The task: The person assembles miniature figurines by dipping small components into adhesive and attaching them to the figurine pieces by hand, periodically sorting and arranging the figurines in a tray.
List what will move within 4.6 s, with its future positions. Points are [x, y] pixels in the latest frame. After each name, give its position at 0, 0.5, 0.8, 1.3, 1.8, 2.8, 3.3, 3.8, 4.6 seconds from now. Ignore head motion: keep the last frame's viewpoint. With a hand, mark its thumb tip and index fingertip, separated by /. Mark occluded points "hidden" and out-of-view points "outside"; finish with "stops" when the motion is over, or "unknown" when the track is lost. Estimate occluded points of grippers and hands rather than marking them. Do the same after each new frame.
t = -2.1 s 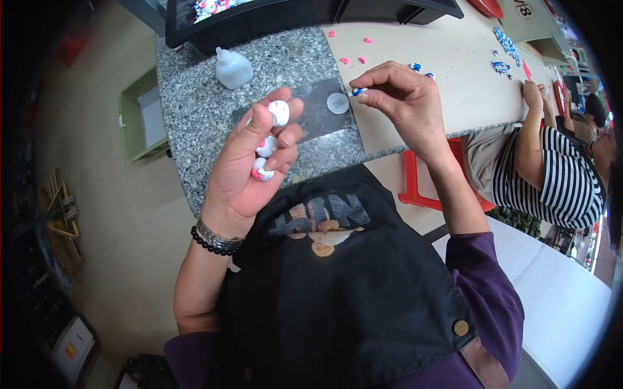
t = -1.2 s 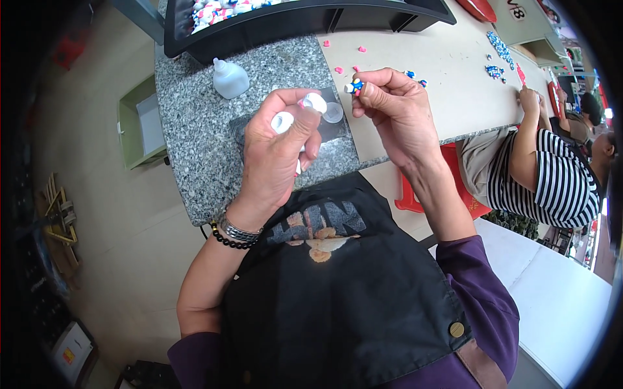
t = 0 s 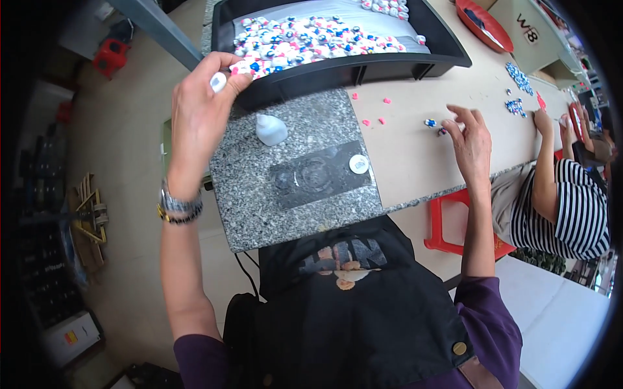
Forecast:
white figurine head with pink bow: [218, 82] [230, 87] [239, 91] [323, 169] [311, 173] [341, 162] [347, 137] hidden hidden
white figurine head with pink bow: hidden hidden [241, 121] [308, 198] [301, 207] hidden hidden hidden [301, 161]
white figurine head with pink bow: hidden hidden [230, 146] [300, 219] [296, 226] hidden hidden hidden [277, 204]
small blue figurine body: [442, 131] [439, 132] [437, 132] [371, 156] [366, 157] [355, 159] [366, 143] hidden hidden
small blue figurine body: [430, 123] [430, 123] [430, 123] [430, 123] [430, 123] [430, 123] [430, 123] [427, 123] [398, 133]
left hand: [248, 73]/[236, 65] [243, 64]/[237, 52] [229, 56]/[263, 78] [301, 156]/[332, 155] [284, 164]/[325, 162] [341, 164]/[341, 160] [351, 140]/[349, 132] [261, 62]/[248, 61] [293, 163]/[310, 141]
right hand: [446, 120]/[452, 107] [439, 126]/[444, 124] [443, 127]/[435, 126] [370, 164]/[374, 149] [360, 163]/[367, 154] [358, 160]/[362, 160] [358, 167]/[367, 122] [428, 128]/[423, 116] [404, 128]/[394, 128]

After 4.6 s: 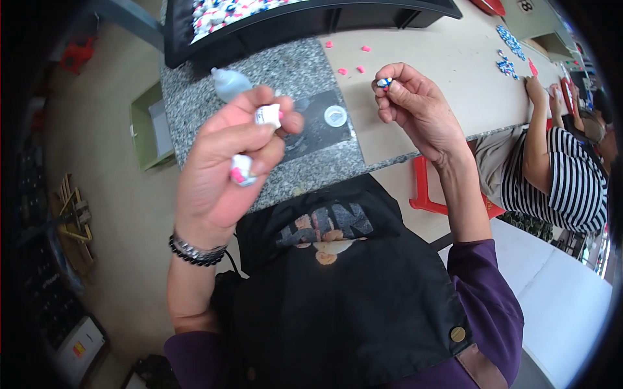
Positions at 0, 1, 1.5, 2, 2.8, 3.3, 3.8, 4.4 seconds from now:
white figurine head with pink bow: [268, 116] [277, 127] [309, 113] [318, 120] [186, 29] hidden hidden hidden
white figurine head with pink bow: [242, 170] [257, 189] [295, 175] hidden hidden hidden hidden [338, 165]
small blue figurine body: [384, 84] [359, 92] [344, 98] [336, 114] hidden hidden hidden hidden
pile of blue figurine bodies: [506, 68] [506, 68] [506, 68] [506, 68] [506, 68] [500, 64] [489, 54] [404, 76]
left hand: [258, 119]/[278, 92] [265, 125]/[290, 117] [307, 111]/[313, 102] [323, 130]/[312, 109] [188, 31]/[185, 22] [180, 42]/[175, 28] [188, 104]/[187, 93] [318, 125]/[346, 148]
right hand: [390, 79]/[378, 79] [350, 113]/[344, 108] [350, 97]/[344, 89] [339, 116]/[338, 108] [421, 47]/[437, 22] [490, 63]/[512, 69] [479, 50]/[484, 43] [418, 80]/[415, 57]

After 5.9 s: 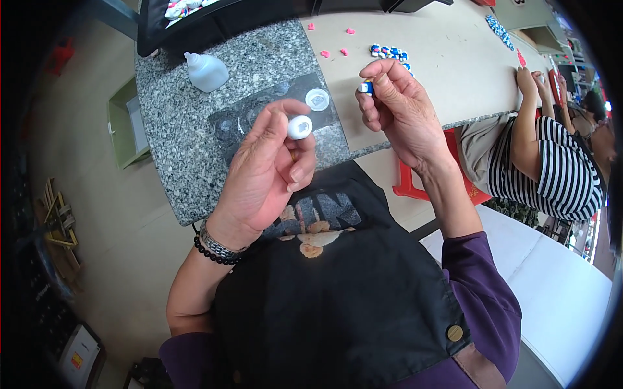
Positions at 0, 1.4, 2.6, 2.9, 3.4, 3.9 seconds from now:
white figurine head with pink bow: [299, 127] [285, 117] [309, 107] [302, 115] outside hidden
small blue figurine body: [366, 88] [325, 94] [321, 100] [315, 117] hidden hidden
left hand: [272, 111]/[307, 111] [278, 114]/[292, 109] [312, 112]/[309, 102] [312, 121]/[306, 110] outside outside
right hand: [380, 72]/[365, 78] [338, 95]/[333, 87] [330, 106]/[333, 98] [317, 120]/[324, 109] [387, 51]/[389, 37] [392, 50]/[388, 42]

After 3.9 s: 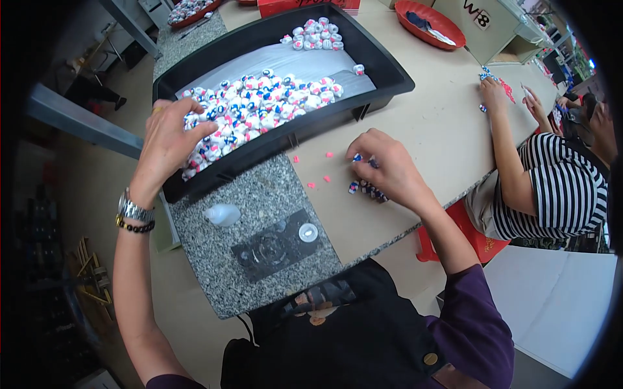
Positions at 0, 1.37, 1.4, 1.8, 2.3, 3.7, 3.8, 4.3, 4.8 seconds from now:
handful of white figurine heads: hidden hidden hidden hidden hidden [191, 129] [194, 147] [253, 262] [279, 275]
white figurine head with pink bow: hidden hidden hidden hidden hidden hidden hidden [246, 229] [281, 252]
left hand: [207, 127]/[196, 113] [315, 54]/[307, 39] [316, 54]/[309, 40] [323, 57]/[315, 43] [321, 54]/[318, 48] [151, 105]/[165, 86] [160, 123]/[174, 115] [223, 232]/[251, 216] [258, 246]/[288, 243]
right hand: [362, 162]/[357, 157] [342, 44]/[329, 27] [342, 45]/[330, 28] [339, 47]/[331, 36] [333, 45]/[323, 36] [185, 107]/[167, 106] [186, 144]/[168, 136] [251, 243]/[236, 230] [330, 212]/[319, 200]

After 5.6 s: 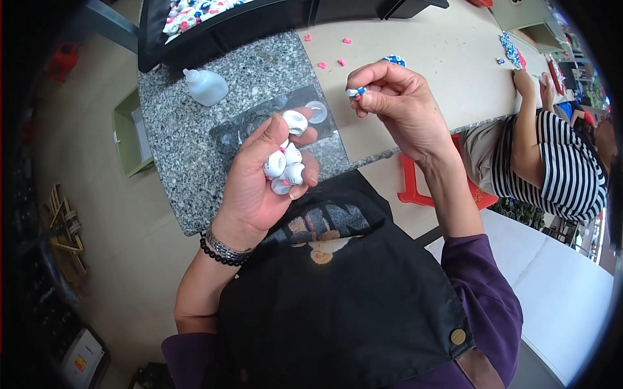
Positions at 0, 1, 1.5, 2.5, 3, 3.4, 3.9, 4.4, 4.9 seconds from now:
handful of white figurine heads: [285, 163] [287, 162] [295, 158] [283, 129] [281, 140] [280, 144] [269, 146] stops
small blue figurine body: [356, 93] [331, 92] [317, 122] hidden hidden hidden hidden hidden hidden
small blue figurine body: hidden hidden hidden hidden hidden [355, 76] [336, 89] [319, 111] [326, 90]
left hand: [268, 113]/[305, 116] [278, 113]/[297, 118] [299, 119]/[304, 130] [269, 89]/[303, 82] [253, 89]/[298, 80] [265, 93]/[302, 88] [257, 100]/[279, 104] [257, 101]/[292, 91] [254, 97]/[286, 87]
right hand: [360, 99]/[353, 86] [332, 98]/[328, 86] [319, 125]/[318, 109] outside [375, 80]/[372, 73] [357, 74]/[349, 73] [338, 90]/[328, 83] [327, 112]/[329, 102] [334, 90]/[331, 82]

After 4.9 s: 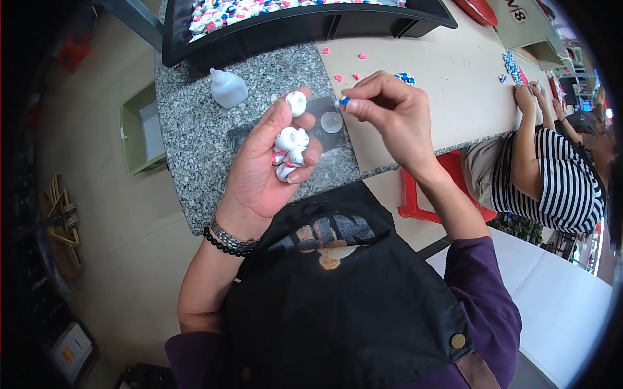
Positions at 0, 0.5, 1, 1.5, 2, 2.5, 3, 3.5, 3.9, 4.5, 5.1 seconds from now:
handful of white figurine heads: [290, 152] [304, 151] [314, 159] [308, 164] [315, 167] [324, 171] [320, 212] [314, 211] hidden hidden hidden
small blue figurine body: [343, 102] [323, 96] hidden hidden hidden hidden hidden hidden hidden hidden hidden
white figurine head with pink bow: [296, 103] [306, 102] [311, 113] [304, 115] [401, 56] outside hidden hidden hidden hidden hidden
left hand: [276, 104]/[306, 96] [294, 103]/[309, 93] [308, 113]/[314, 102] [305, 120]/[304, 102] [365, 65]/[368, 28] [359, 173]/[358, 142] [341, 215]/[345, 196] [333, 209]/[340, 196] [352, 224]/[361, 218] [377, 186]/[397, 175] [374, 194]/[389, 180]
right hand: [349, 102]/[348, 95] [330, 95]/[330, 91] [324, 107]/[326, 108] [322, 113]/[325, 108] [428, 104]/[409, 106] outside outside [390, 218]/[393, 215] [389, 202]/[390, 197] [353, 137]/[353, 132] [298, 114]/[296, 106]

